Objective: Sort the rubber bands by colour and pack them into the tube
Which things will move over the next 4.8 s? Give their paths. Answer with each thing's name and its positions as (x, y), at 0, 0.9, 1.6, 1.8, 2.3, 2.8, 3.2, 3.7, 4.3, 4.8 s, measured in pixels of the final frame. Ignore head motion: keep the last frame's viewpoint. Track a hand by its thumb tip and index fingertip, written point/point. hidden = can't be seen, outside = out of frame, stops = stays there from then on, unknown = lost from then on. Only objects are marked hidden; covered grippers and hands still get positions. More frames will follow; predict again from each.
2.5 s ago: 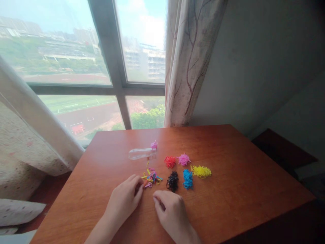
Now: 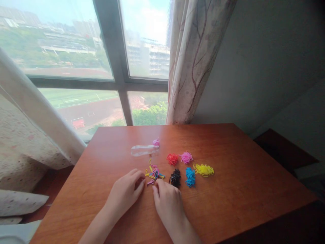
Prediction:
black rubber band: hidden (149, 186) (178, 180) (177, 185) hidden hidden hidden hidden hidden hidden
pink rubber band: (151, 182) (151, 182) (151, 182) (151, 182) (151, 182) (151, 182) (147, 177) (151, 176) (146, 186) (162, 168)
left hand: (142, 181)/(143, 184) (144, 181)/(144, 185) (144, 180)/(146, 183) (144, 180)/(146, 183) (144, 181)/(146, 183) (144, 180)/(145, 184) (143, 179)/(143, 182) (145, 177)/(147, 180) (140, 186)/(142, 190) (154, 169)/(156, 172)
right hand: (157, 187)/(155, 189) (153, 185)/(149, 184) (182, 181)/(180, 183) (182, 186)/(179, 187) (182, 190)/(179, 194) (164, 192)/(161, 199) (161, 195)/(158, 202) (161, 194)/(158, 198) (152, 186)/(152, 191) (155, 190)/(153, 197)

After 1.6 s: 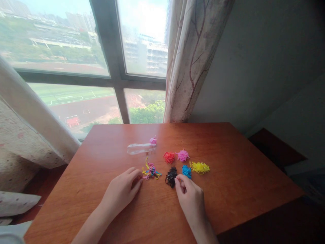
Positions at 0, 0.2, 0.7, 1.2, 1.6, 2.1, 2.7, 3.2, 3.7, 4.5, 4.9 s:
pink rubber band: (146, 178) (146, 178) (146, 178) (146, 178) (143, 176) (147, 174) (142, 184) (158, 166) (184, 150) hidden hidden
pink rubber band: hidden hidden hidden hidden hidden hidden (145, 183) (146, 187) (146, 189) (189, 158) (185, 151)
left hand: (140, 178)/(142, 181) (140, 179)/(142, 182) (140, 179)/(142, 182) (140, 178)/(141, 182) (139, 177)/(139, 180) (142, 175)/(143, 178) (136, 184)/(138, 189) (151, 168)/(152, 170) (180, 151)/(180, 154) (145, 171)/(148, 171) (139, 174)/(142, 175)
right hand: (178, 179)/(176, 181) (178, 183)/(176, 184) (178, 188)/(175, 191) (160, 190)/(157, 197) (157, 193)/(154, 200) (157, 192)/(154, 195) (149, 185)/(148, 190) (151, 188)/(150, 195) (152, 191)/(149, 196) (193, 159)/(190, 159) (189, 153)/(186, 154)

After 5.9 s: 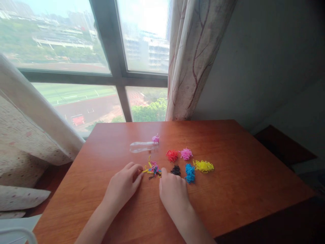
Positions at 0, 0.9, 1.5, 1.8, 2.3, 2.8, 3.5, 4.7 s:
yellow rubber band: (159, 174) (151, 181) (209, 166) (209, 166) hidden hidden hidden hidden
black rubber band: hidden hidden hidden hidden (150, 174) (149, 175) (173, 170) hidden
left hand: (140, 173)/(142, 174) (144, 176)/(145, 178) (146, 177)/(148, 179) (146, 177)/(148, 180) (146, 177)/(147, 181) (145, 177)/(148, 178) (170, 171)/(171, 173) (141, 176)/(143, 177)
right hand: (165, 179)/(163, 176) (156, 182)/(154, 184) (212, 167)/(210, 167) (213, 167)/(210, 167) (201, 168)/(198, 168) (162, 190)/(158, 193) (164, 199)/(159, 203) (158, 183)/(155, 185)

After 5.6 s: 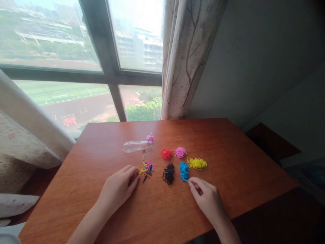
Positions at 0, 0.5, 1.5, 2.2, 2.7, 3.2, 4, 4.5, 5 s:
yellow rubber band: (141, 169) (141, 170) (161, 168) (194, 155) hidden hidden hidden hidden hidden
small bunch of pink rubber bands: hidden hidden hidden hidden (149, 165) (149, 165) (145, 168) (148, 171) (148, 173)
left hand: (137, 176)/(138, 179) (137, 176)/(138, 178) (155, 170)/(157, 173) (193, 154)/(193, 148) (141, 163)/(145, 160) (135, 171)/(136, 171) (134, 173)/(140, 173) stops
right hand: (192, 183)/(188, 185) (190, 182)/(187, 182) (151, 194)/(148, 197) (152, 194)/(149, 200) (153, 189)/(150, 194) (154, 182)/(149, 176) (150, 173)/(146, 172) (153, 176)/(150, 174) (152, 175)/(151, 177)

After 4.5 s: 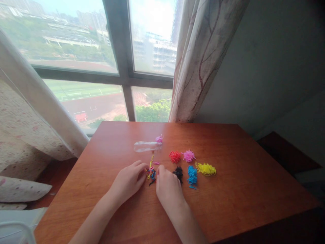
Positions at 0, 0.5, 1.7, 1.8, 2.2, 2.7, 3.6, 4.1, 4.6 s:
small bunch of pink rubber bands: (157, 171) (158, 173) (190, 154) (190, 155) (193, 157) (192, 162) (190, 162) (191, 161) hidden
right hand: (162, 177)/(158, 174) (161, 176)/(160, 177) (194, 156)/(193, 158) (193, 156)/(193, 158) (197, 156)/(195, 158) (198, 163)/(195, 164) (196, 163)/(190, 164) (197, 162)/(191, 162) (160, 182)/(157, 182)

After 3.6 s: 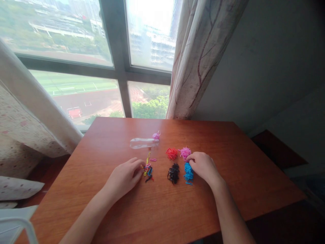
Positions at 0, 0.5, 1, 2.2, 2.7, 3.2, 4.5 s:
blue rubber band: (150, 172) (150, 172) (150, 172) (152, 173) (191, 175) (191, 179) hidden
left hand: (142, 169)/(146, 170) (141, 169)/(146, 170) (141, 170)/(145, 171) (141, 171)/(145, 172) (142, 171)/(145, 172) (142, 170)/(144, 172) (142, 178)/(144, 182)
right hand: (192, 160)/(186, 161) (193, 159)/(187, 159) (156, 178)/(153, 179) (156, 176)/(153, 176) (195, 179)/(193, 177) (196, 182)/(194, 181) (159, 177)/(157, 172)

